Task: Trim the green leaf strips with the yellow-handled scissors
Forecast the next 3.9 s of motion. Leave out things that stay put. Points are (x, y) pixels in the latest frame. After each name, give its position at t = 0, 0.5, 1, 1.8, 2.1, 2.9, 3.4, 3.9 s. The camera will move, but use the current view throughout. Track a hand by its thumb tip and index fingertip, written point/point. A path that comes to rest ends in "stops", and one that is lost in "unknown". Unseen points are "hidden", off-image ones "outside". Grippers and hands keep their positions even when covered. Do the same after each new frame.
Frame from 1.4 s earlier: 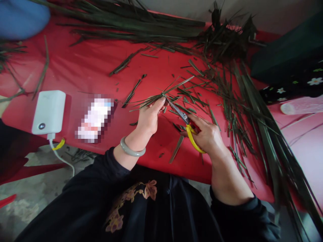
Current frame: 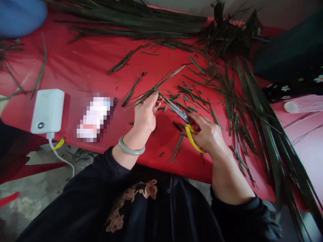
knotted bunch of green leaf strips: (154, 89) (155, 90) (153, 89) (154, 90) (154, 90) (157, 90) (160, 92) (161, 92)
left hand: (157, 91)/(156, 95) (157, 92)/(157, 96) (157, 90)/(156, 94) (157, 91)/(157, 95) (158, 92)/(156, 95) (159, 93)/(160, 96) (162, 95)/(160, 97) (163, 95)/(162, 98)

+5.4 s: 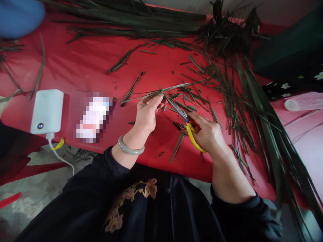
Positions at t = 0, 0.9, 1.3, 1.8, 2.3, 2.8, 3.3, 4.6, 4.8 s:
knotted bunch of green leaf strips: (160, 91) (161, 92) (152, 86) (153, 87) (154, 88) (153, 88) (157, 88) (159, 90) (161, 91)
left hand: (163, 94)/(162, 97) (163, 94)/(163, 97) (153, 88)/(154, 92) (156, 90)/(155, 92) (155, 89)/(155, 93) (155, 89)/(155, 94) (159, 91)/(158, 95) (162, 93)/(160, 95) (162, 94)/(162, 97)

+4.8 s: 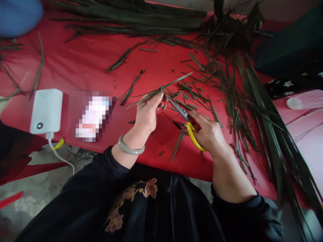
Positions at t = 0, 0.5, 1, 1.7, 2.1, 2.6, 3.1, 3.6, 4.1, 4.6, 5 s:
yellow-handled scissors: (188, 120) (188, 120) (191, 116) (215, 110) (215, 102) (204, 100) (207, 102) (209, 100) (214, 104) (204, 109) (210, 108)
knotted bunch of green leaf strips: (160, 89) (161, 89) (156, 88) (172, 101) (178, 104) (181, 107) (183, 109) (183, 111) (172, 101) (184, 117) (187, 116)
left hand: (162, 92)/(162, 95) (162, 92)/(162, 97) (159, 90)/(158, 92) (176, 104)/(176, 103) (180, 109)/(178, 100) (181, 113)/(183, 104) (180, 112)/(181, 107) (181, 115)/(183, 109) (173, 105)/(172, 105) (187, 122)/(186, 120) (187, 119)/(184, 118)
right hand: (183, 126)/(186, 111) (183, 126)/(186, 111) (187, 123)/(190, 109) (197, 117)/(206, 104) (194, 111)/(204, 97) (189, 110)/(194, 99) (194, 113)/(197, 101) (195, 110)/(197, 101) (199, 113)/(206, 97) (192, 117)/(196, 107) (195, 115)/(203, 103)

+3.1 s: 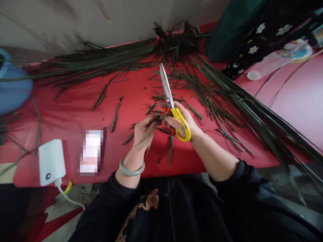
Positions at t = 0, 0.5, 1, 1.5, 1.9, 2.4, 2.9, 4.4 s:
yellow-handled scissors: (172, 107) (172, 105) (179, 106) (173, 112) (177, 110) (175, 112) (176, 120) (177, 127)
knotted bunch of green leaf strips: (158, 118) (159, 120) (148, 115) (162, 124) (163, 122) (153, 118) (138, 117) (141, 119)
left hand: (159, 121)/(159, 116) (160, 123)/(160, 118) (150, 118)/(150, 118) (165, 127)/(165, 125) (164, 125)/(164, 124) (153, 121)/(154, 122) (139, 116)/(139, 119) (141, 121)/(140, 123)
right hand: (165, 119)/(165, 109) (164, 116)/(165, 108) (169, 117)/(172, 103) (167, 122)/(167, 113) (169, 119)/(170, 108) (169, 120)/(168, 110) (173, 130)/(171, 115) (175, 138)/(170, 121)

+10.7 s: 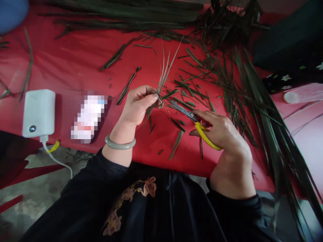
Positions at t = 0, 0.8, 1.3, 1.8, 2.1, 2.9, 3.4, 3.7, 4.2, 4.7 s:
yellow-handled scissors: (196, 121) (195, 122) (195, 122) (195, 121) (195, 121) (195, 121) (194, 121) (194, 121) (195, 121) (195, 108)
left hand: (159, 93)/(155, 96) (162, 99)/(158, 100) (163, 99)/(158, 100) (163, 99)/(159, 100) (164, 101)/(160, 101) (163, 100)/(160, 101) (163, 100)/(160, 101) (163, 100)/(159, 101) (163, 100)/(160, 101) (162, 97)/(158, 98)
right hand: (194, 126)/(190, 111) (189, 129)/(190, 112) (192, 127)/(190, 113) (189, 130)/(190, 112) (189, 130)/(190, 113) (188, 131)/(189, 112) (187, 131)/(188, 112) (188, 130)/(189, 113) (190, 128)/(189, 112) (196, 119)/(197, 102)

